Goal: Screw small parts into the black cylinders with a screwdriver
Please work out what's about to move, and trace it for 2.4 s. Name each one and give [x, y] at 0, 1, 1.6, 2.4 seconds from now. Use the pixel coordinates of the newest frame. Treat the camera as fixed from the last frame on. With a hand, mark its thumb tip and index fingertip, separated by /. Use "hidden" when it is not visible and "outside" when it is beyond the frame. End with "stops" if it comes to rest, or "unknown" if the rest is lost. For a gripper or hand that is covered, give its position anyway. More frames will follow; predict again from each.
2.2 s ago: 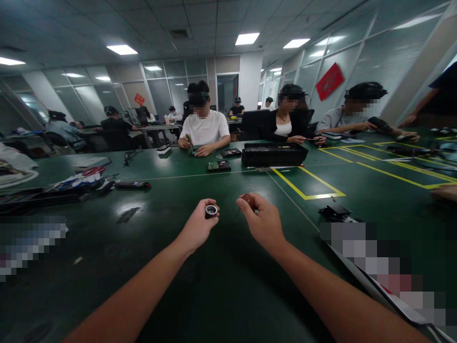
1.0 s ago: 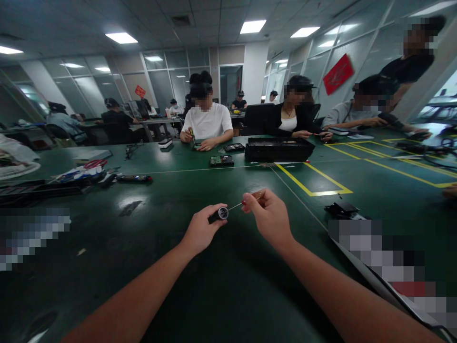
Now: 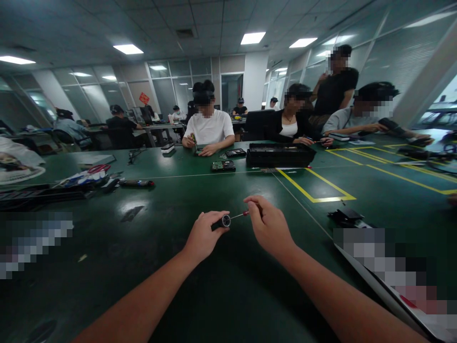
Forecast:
small red-handled screwdriver: [245, 213] [245, 207] [250, 208] [254, 206]
black cylinder with silver rim: [222, 222] [223, 220] [226, 223] [220, 212]
left hand: [226, 226]/[230, 212] [225, 225]/[230, 211] [228, 228]/[233, 214] [228, 217]/[226, 205]
right hand: [250, 202]/[242, 202] [250, 197]/[247, 204] [257, 196]/[252, 202] [259, 196]/[256, 200]

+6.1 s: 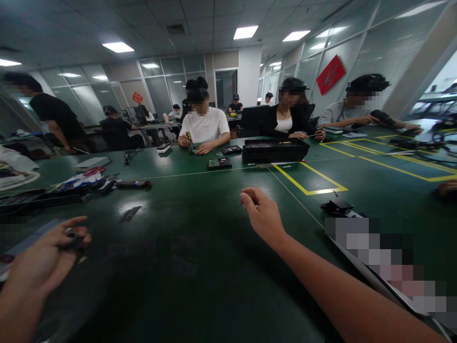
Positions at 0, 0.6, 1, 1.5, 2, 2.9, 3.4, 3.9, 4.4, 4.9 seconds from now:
small red-handled screwdriver: [244, 198] [247, 197] [245, 203] [238, 204] [239, 205] [238, 210] [237, 210] [238, 208] [236, 205] [242, 203]
black cylinder with silver rim: hidden [211, 208] [220, 212] [216, 216] [216, 215] [215, 215] [215, 217] [215, 217] [213, 216] [218, 216]
right hand: [243, 194]/[240, 194] [245, 195]/[241, 190] [242, 195]/[244, 200] [242, 199]/[239, 199] [241, 195]/[246, 208] [240, 199]/[236, 207] [241, 200]/[235, 200] [243, 202]/[238, 197] [239, 200]/[239, 200] [249, 192]/[246, 198]

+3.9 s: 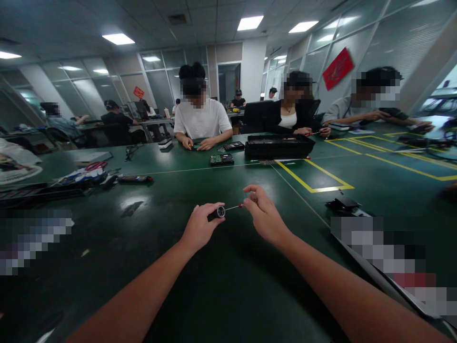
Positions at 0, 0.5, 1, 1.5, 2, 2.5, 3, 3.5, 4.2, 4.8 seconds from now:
right hand: [245, 198]/[241, 193] [242, 196]/[242, 197] [252, 189]/[248, 195] [241, 194]/[245, 204] [243, 194]/[238, 200] [246, 194]/[240, 195] [254, 188]/[251, 195] [246, 191]/[245, 200] [243, 196]/[238, 198] [243, 197]/[239, 193]

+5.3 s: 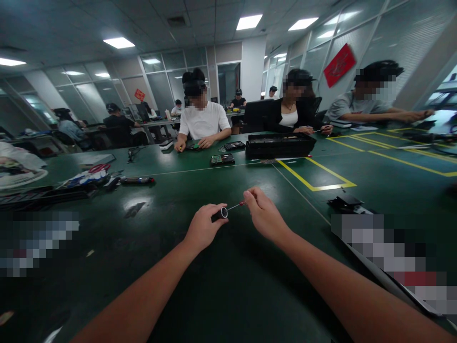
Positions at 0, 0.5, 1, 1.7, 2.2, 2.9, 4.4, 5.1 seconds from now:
small red-handled screwdriver: [241, 202] [242, 203] [251, 199] [242, 200] [242, 203] [246, 199] [237, 212] [239, 205]
right hand: [246, 194]/[244, 200] [246, 195]/[244, 199] [258, 187]/[255, 195] [245, 191]/[244, 199] [246, 194]/[243, 199] [252, 188]/[249, 195] [228, 217]/[234, 218] [242, 198]/[238, 204]

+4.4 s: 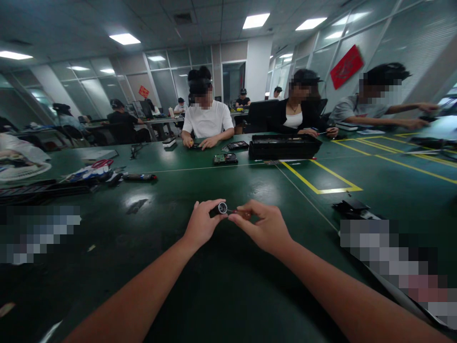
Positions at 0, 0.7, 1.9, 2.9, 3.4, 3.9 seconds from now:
small red-handled screwdriver: [241, 212] [242, 205] [251, 199] [252, 196] stops
black cylinder with silver rim: [219, 210] [220, 210] [223, 208] [228, 224] hidden hidden
left hand: [224, 213]/[226, 202] [225, 216]/[227, 203] [224, 213]/[229, 201] [238, 227]/[238, 221] [237, 238]/[236, 233] [210, 206]/[212, 211]
right hand: [231, 217]/[237, 218] [246, 198]/[242, 204] [259, 187]/[255, 196] [256, 188]/[253, 188] stops

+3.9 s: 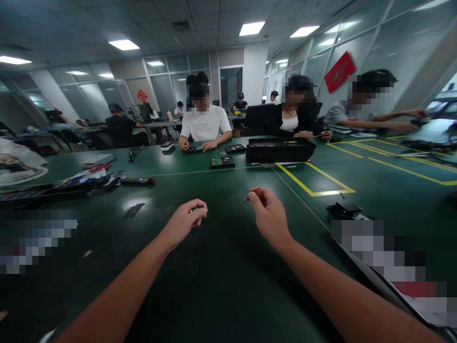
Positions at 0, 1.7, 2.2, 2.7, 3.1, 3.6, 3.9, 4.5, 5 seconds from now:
small red-handled screwdriver: [247, 198] [246, 200] [246, 200] [245, 200] [245, 203] [244, 207] [242, 208] [239, 205] [239, 207]
black cylinder with silver rim: hidden hidden hidden hidden [175, 205] [219, 218] [221, 223] [217, 218] [217, 216]
right hand: [251, 192]/[248, 192] [248, 193]/[245, 194] [247, 193]/[244, 195] [247, 194]/[244, 195] [242, 196]/[245, 201] [241, 198]/[246, 204] [247, 197]/[245, 203] [241, 199]/[244, 203] [241, 198]/[246, 209]

